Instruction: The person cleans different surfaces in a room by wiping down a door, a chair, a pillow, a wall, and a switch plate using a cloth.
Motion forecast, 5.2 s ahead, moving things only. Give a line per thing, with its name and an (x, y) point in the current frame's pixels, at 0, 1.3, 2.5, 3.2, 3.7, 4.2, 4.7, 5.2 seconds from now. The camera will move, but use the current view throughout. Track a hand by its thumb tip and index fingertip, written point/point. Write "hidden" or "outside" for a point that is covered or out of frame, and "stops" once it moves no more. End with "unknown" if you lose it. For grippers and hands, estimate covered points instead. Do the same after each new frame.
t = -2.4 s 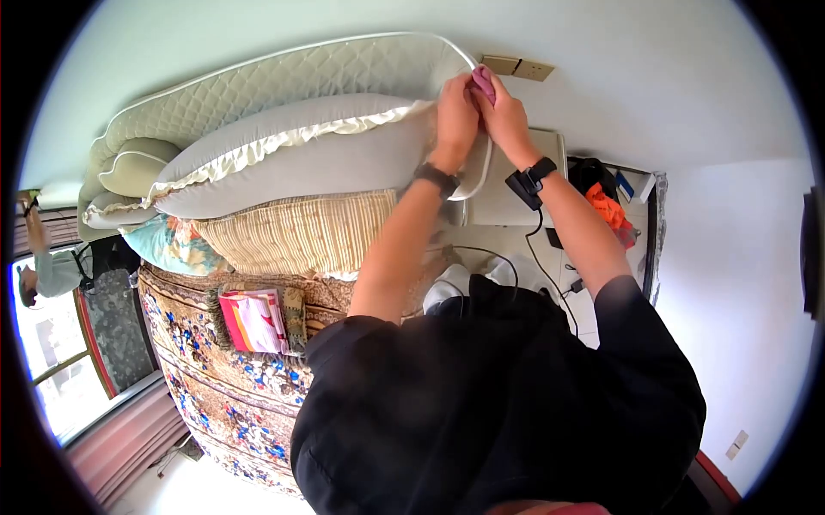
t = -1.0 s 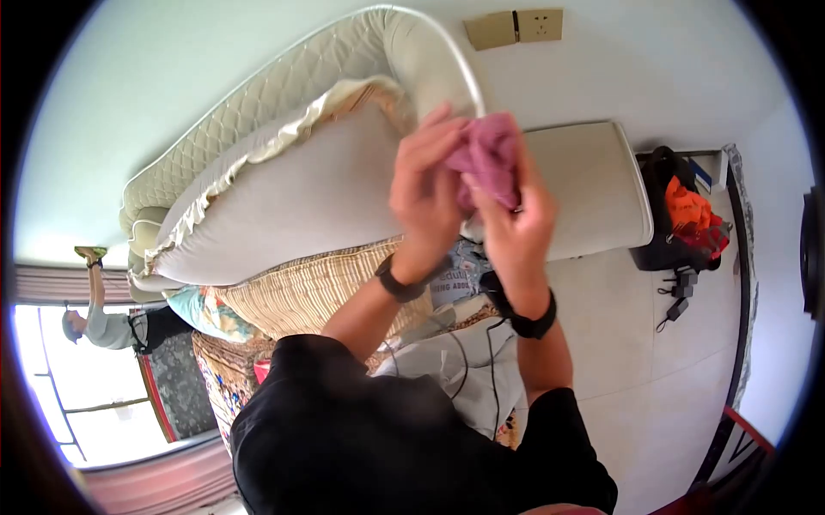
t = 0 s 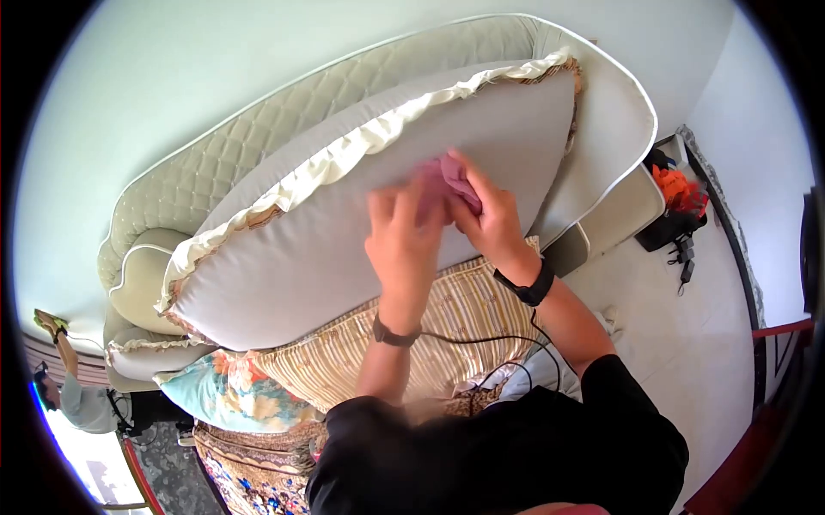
pink cleaning cloth: (447, 183) (440, 240) (449, 212) (540, 194) (474, 228) (497, 213) (314, 262) (382, 241)
left hand: (429, 203)/(419, 174) (432, 254)/(430, 235) (444, 235)/(436, 201) (528, 206)/(532, 184) (460, 242)/(460, 216) (484, 227)/(480, 198) (321, 274)/(294, 262) (377, 257)/(358, 239)
right hand: (450, 197)/(452, 151) (444, 247)/(437, 224) (455, 214)/(451, 186) (542, 197)/(548, 183) (477, 227)/(480, 209) (498, 214)/(503, 197) (324, 265)/(311, 246) (390, 243)/(388, 223)

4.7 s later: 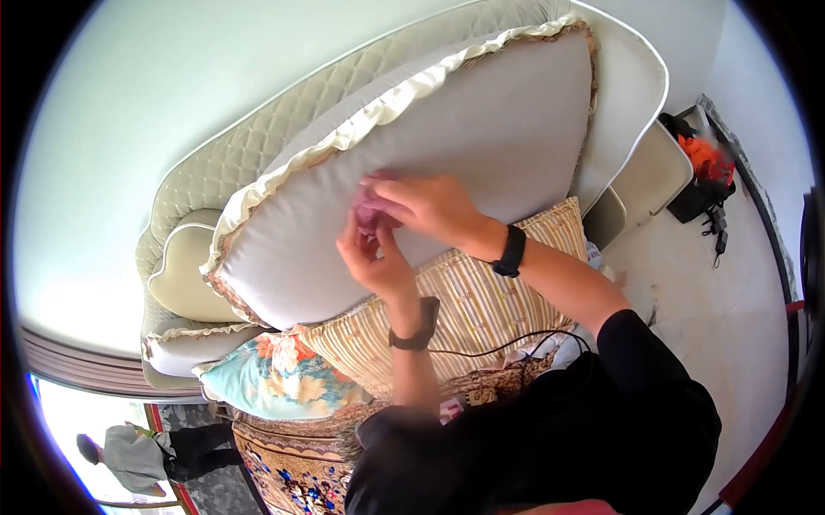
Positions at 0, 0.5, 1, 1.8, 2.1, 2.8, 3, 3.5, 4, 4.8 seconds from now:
pink cleaning cloth: (373, 206) (437, 190) (329, 253) (453, 244) (592, 205) (647, 188) (626, 177) (644, 154) (642, 172) (652, 143)
left hand: (379, 222)/(351, 211) (432, 207)/(413, 189) (325, 272)/(305, 264) (446, 256)/(437, 250) (583, 218)/(577, 199) (644, 193)/(639, 185) (623, 183)/(618, 174) (639, 160)/(633, 145) (643, 180)/(632, 164) (649, 151)/(638, 137)
right hand: (384, 205)/(372, 185) (445, 191)/(442, 170) (329, 257)/(334, 237) (458, 242)/(468, 230) (594, 207)/(601, 193) (649, 189)/(649, 179) (626, 176)/(627, 170) (641, 158)/(641, 151) (644, 175)/(640, 169) (650, 148)/(648, 137)

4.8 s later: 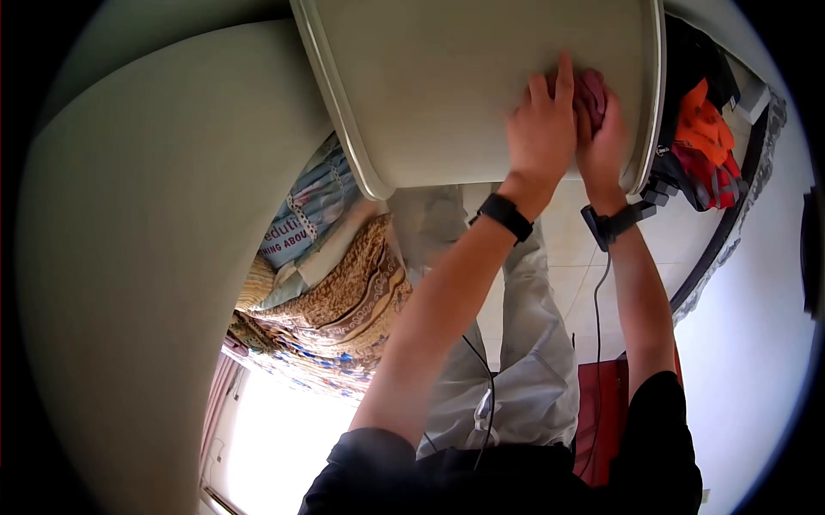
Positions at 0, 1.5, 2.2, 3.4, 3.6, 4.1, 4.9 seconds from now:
pink cleaning cloth: (588, 99) (510, 142) (418, 32) (609, 76) (604, 109) (457, 79) (611, 149)
left hand: (562, 104)/(558, 55) (493, 156)/(496, 118) (401, 36)/(382, 5) (595, 41)/(594, 6) (575, 111)/(589, 74) (445, 95)/(441, 54) (587, 151)/(605, 116)
right hand: (575, 100)/(594, 75) (504, 145)/(511, 122) (409, 25)/(411, 4) (610, 42)/(618, 17) (594, 107)/(608, 85) (459, 87)/(463, 61) (606, 150)/(615, 128)

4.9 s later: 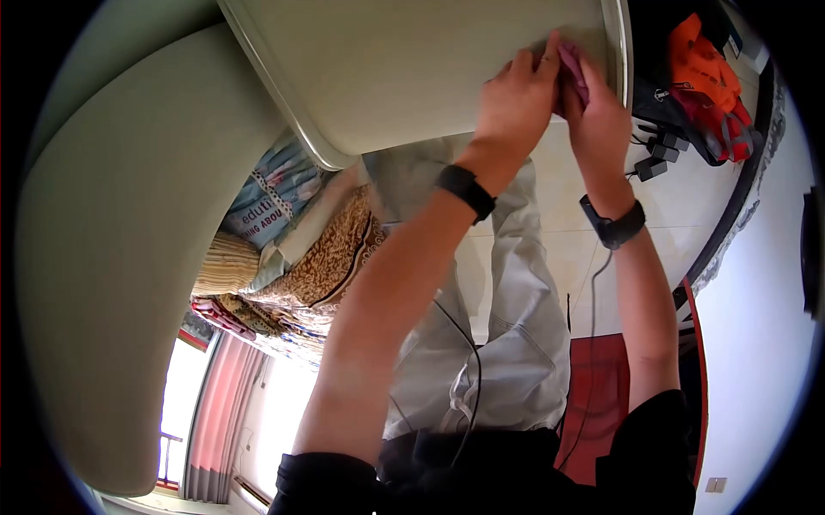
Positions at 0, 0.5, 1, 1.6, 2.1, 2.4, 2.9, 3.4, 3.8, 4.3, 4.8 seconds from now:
pink cleaning cloth: (570, 75) (475, 46) (475, 30) (523, 81) outside (596, 63) outside (514, 101) (506, 308) outside hidden
left hand: (544, 83)/(554, 38) (448, 49)/(444, 20) outside (501, 94)/(499, 46) outside (572, 82)/(575, 27) outside (508, 108)/(496, 80) (493, 317)/(465, 246) outside unknown
right hand: (562, 76)/(566, 48) (474, 45)/(471, 17) outside (524, 83)/(521, 52) outside (597, 85)/(596, 39) outside (518, 101)/(512, 71) (517, 314)/(521, 277) unknown

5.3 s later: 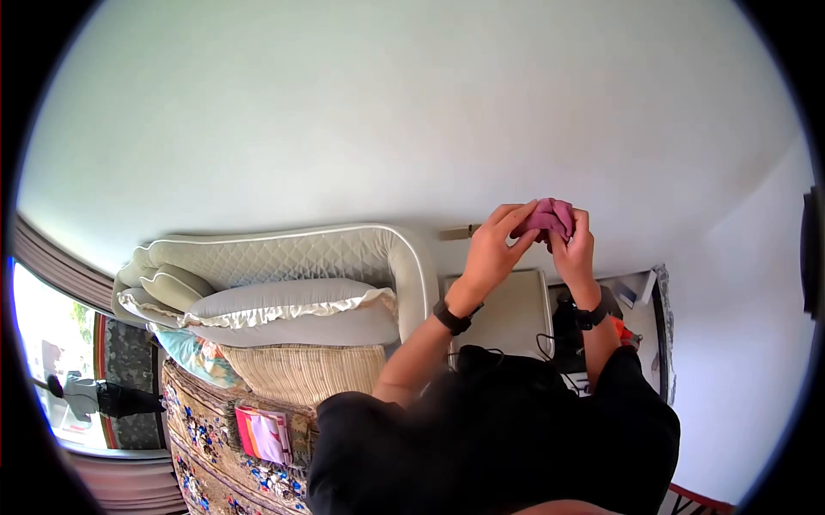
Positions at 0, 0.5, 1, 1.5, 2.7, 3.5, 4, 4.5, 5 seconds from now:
pink cleaning cloth: (545, 220) (572, 152) (556, 137) (547, 111) (581, 133) (516, 116) (507, 136) (514, 190) (563, 97)
left hand: (532, 232)/(533, 201) (563, 159)/(558, 131) (547, 144)/(542, 128) (540, 114)/(533, 97) (570, 136)/(562, 124) (504, 115)/(488, 98) (491, 115)/(476, 107) (507, 193)/(495, 190) (552, 70)/(537, 66)
right hand: (550, 225)/(559, 213) (572, 161)/(580, 142) (558, 144)/(568, 128) (548, 117)/(557, 100) (577, 139)/(586, 127) (513, 115)/(524, 105) (509, 111)/(525, 105) (518, 188)/(526, 184) (569, 67)/(586, 61)

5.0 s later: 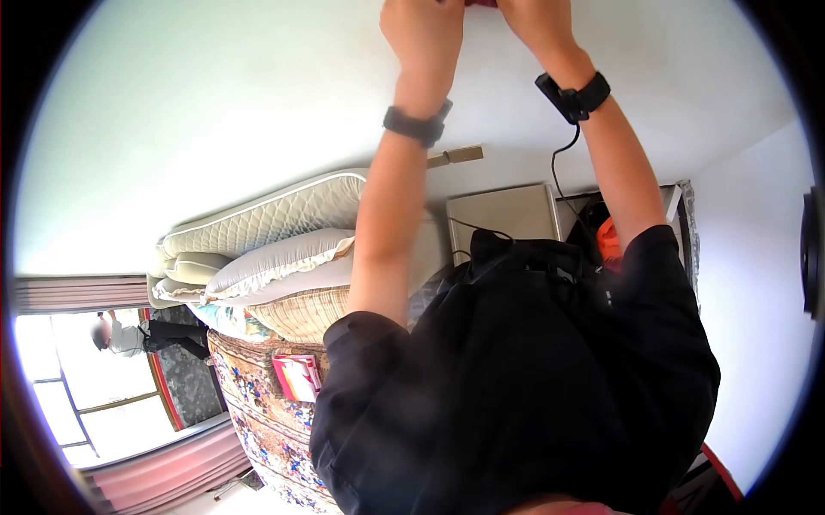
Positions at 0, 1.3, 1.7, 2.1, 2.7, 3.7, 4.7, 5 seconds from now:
pink cleaning cloth: (481, 3) (617, 10) (577, 87) (540, 99) (526, 107) (517, 21) (543, 5) (545, 64)
left hand: outside (607, 16)/(585, 2) (567, 96)/(556, 80) (530, 107)/(533, 84) (509, 103)/(514, 91) (506, 28)/(490, 15) (526, 18)/(511, 1) (532, 76)/(521, 60)
right hand: outside (616, 7)/(629, 7) (579, 89)/(590, 85) (560, 114)/(566, 79) unknown

